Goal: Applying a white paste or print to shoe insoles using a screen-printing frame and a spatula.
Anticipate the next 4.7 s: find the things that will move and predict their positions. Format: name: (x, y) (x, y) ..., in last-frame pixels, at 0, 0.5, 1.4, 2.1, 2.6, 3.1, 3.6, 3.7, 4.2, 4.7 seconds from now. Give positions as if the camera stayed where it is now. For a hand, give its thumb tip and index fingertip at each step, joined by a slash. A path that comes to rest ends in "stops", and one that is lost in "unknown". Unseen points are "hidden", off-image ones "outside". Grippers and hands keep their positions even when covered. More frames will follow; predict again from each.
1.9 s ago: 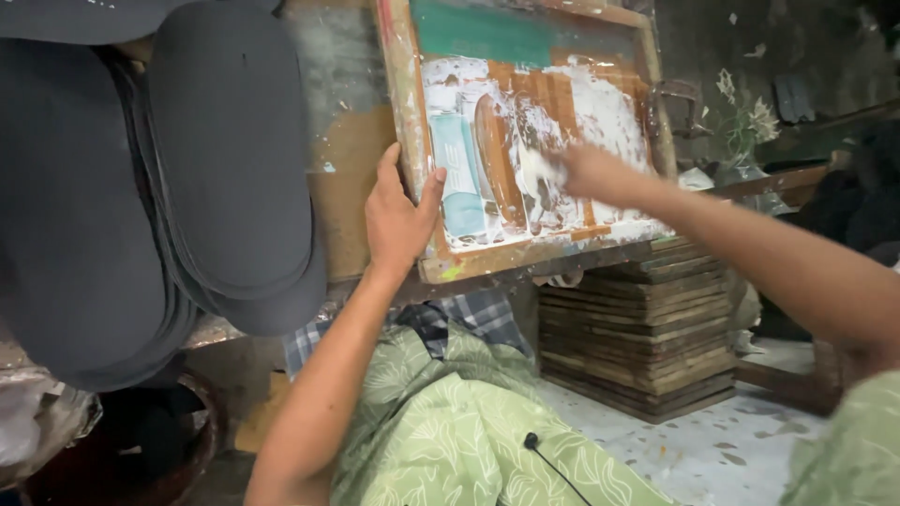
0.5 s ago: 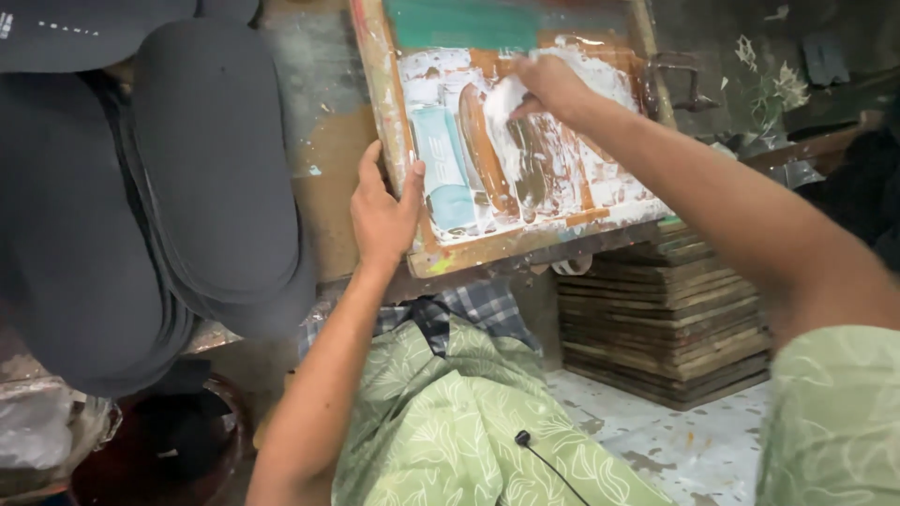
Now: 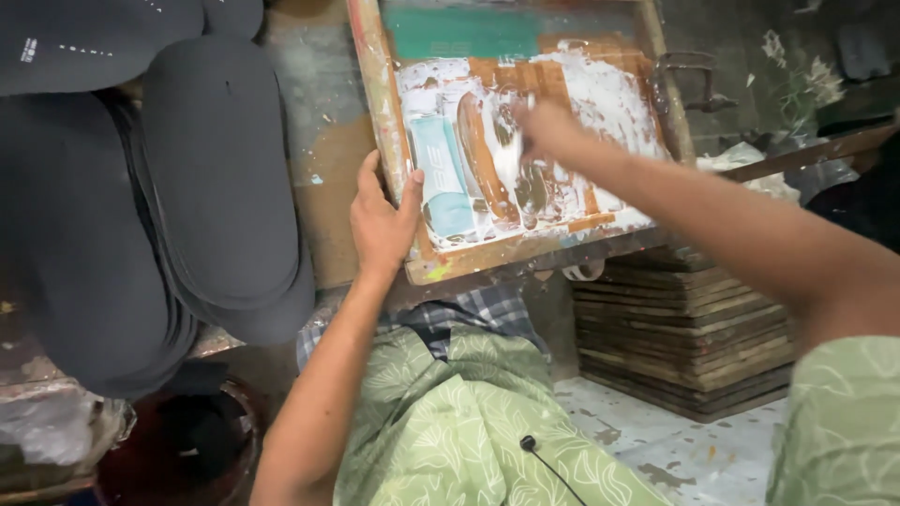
wooden screen-printing frame: (520, 129) (526, 125) (529, 127) (535, 123) (538, 120) (537, 117) (532, 119) stops
small flat spatula: (513, 138) (506, 167) (567, 103) (533, 190) (543, 160) (541, 206) (536, 164) (548, 170) (519, 189) (542, 167)
right hand: (511, 106)/(520, 139) (543, 164)/(506, 169) (602, 114)/(586, 91) (567, 211)/(539, 187) (567, 180)/(548, 153) (569, 209)/(547, 188) (553, 183)/(536, 157) (566, 184)/(549, 158) (555, 214)/(533, 192) (568, 188)/(548, 161)

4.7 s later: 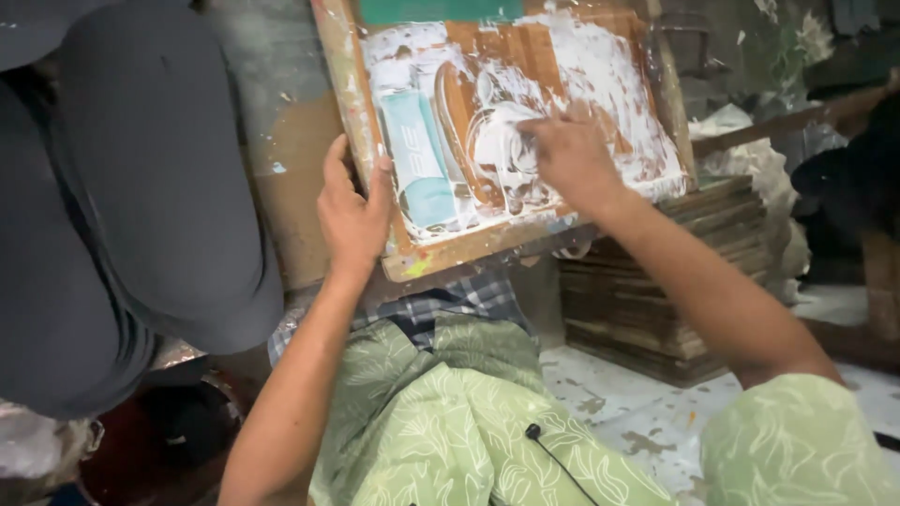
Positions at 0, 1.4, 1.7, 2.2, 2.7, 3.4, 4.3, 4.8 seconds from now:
small flat spatula: (520, 148) (509, 180) (515, 187) (509, 170) (538, 93) (518, 178) (532, 134) (532, 93)
right hand: (548, 169)/(527, 141) (540, 186)/(517, 160) (552, 195)/(526, 172) (540, 185)/(507, 164) (551, 123)/(543, 97) (533, 180)/(521, 156) (529, 155)/(527, 145) (527, 127)/(526, 113)

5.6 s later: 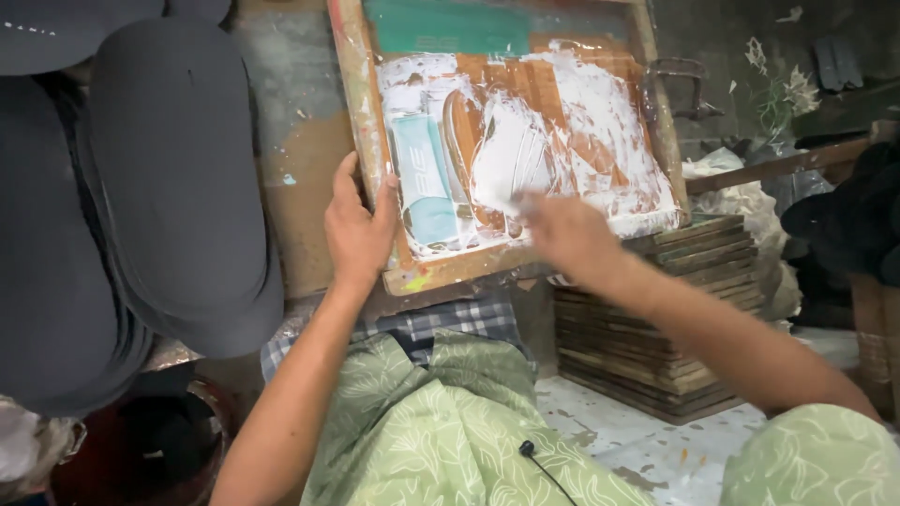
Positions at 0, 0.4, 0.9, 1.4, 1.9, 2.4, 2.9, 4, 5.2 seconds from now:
wooden screen-printing frame: (506, 129) (508, 131) (515, 130) (503, 132) (487, 127) (484, 130) (485, 134) (497, 135) (538, 133)
small flat spatula: (517, 205) (514, 90) (513, 211) (538, 127) (544, 125) (534, 142) (520, 158) (501, 107) (519, 191)
right hand: (530, 213)/(525, 190) (517, 102)/(522, 84) (554, 220)/(519, 216) (582, 144)/(544, 129) (552, 100)/(551, 118) (540, 117)/(540, 145) (526, 128)/(535, 160) (500, 82)/(504, 104) (535, 210)/(523, 186)

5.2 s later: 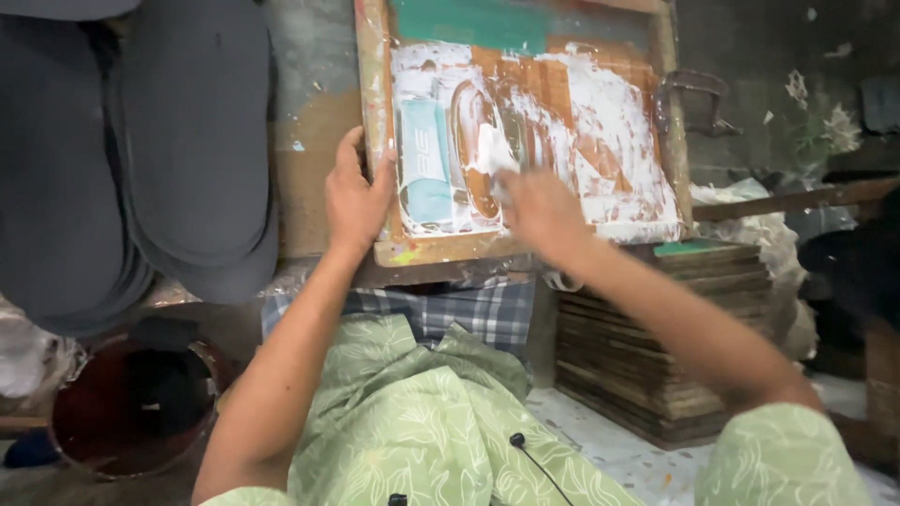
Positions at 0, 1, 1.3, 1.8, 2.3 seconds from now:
small flat spatula: (499, 176) (490, 210) (477, 194) (484, 198) (481, 86)
right hand: (513, 196)/(502, 171) (504, 214)/(493, 188) (493, 204)/(478, 173) (494, 207)/(486, 184) (481, 98)/(491, 88)

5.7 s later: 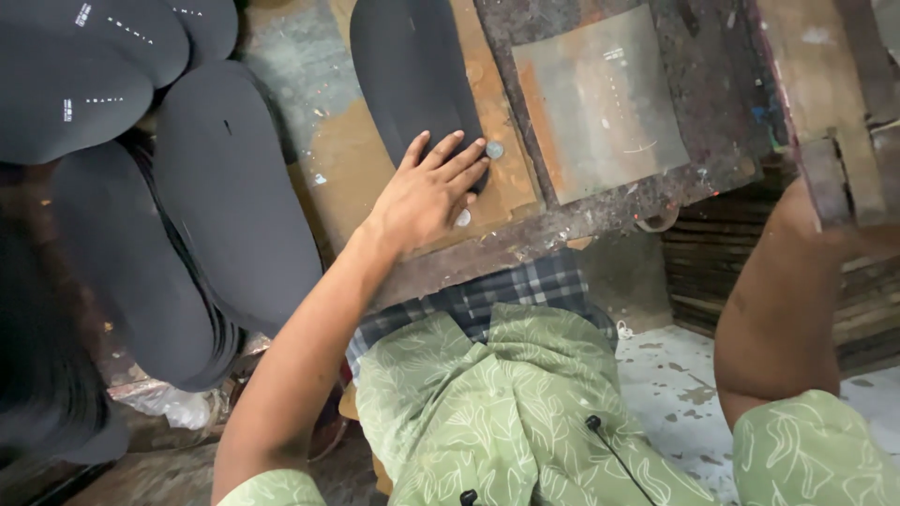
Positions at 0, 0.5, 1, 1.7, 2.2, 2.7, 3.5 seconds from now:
wooden screen-printing frame: hidden hidden hidden (761, 110) (767, 76) (527, 78) (521, 63)
small flat spatula: hidden hidden hidden (877, 62) (853, 51) (509, 155) (437, 178)
black insole: (419, 84) (422, 95) (412, 99) (408, 99) (401, 98) hidden hidden
left hand: (471, 198)/(482, 158) (464, 218)/(466, 102) (456, 221)/(459, 105) (458, 228)/(476, 156) (475, 223)/(475, 160) (400, 228)/(376, 198) (413, 239)/(370, 198)

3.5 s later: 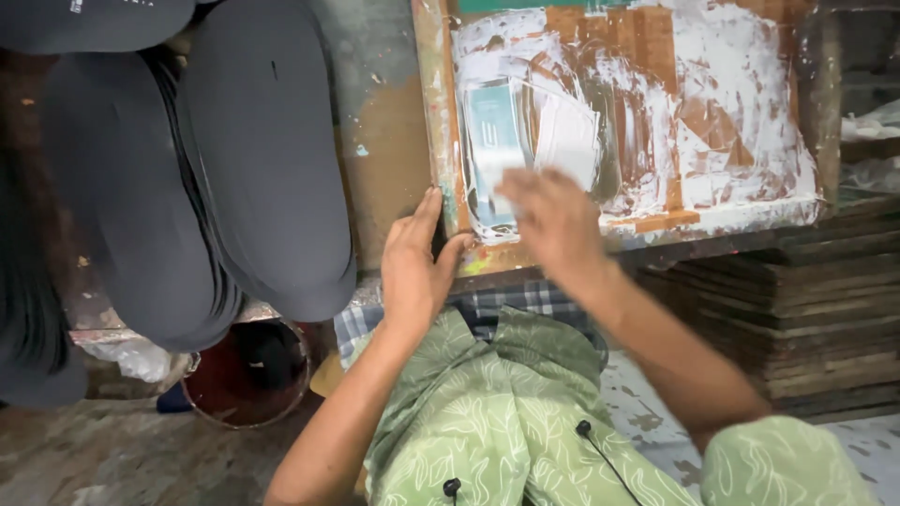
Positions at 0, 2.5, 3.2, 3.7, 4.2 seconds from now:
wooden screen-printing frame: (626, 87) hidden (806, 190) (812, 192) (665, 110)
small flat spatula: (503, 183) hidden outside outside (618, 185)
black insole: (267, 148) (510, 111) (509, 93) (514, 97) (496, 95)
left hand: (468, 240)/(433, 189) (582, 260)/(559, 179) (533, 201)/(544, 162) (527, 215)/(544, 174) (488, 212)/(469, 152)

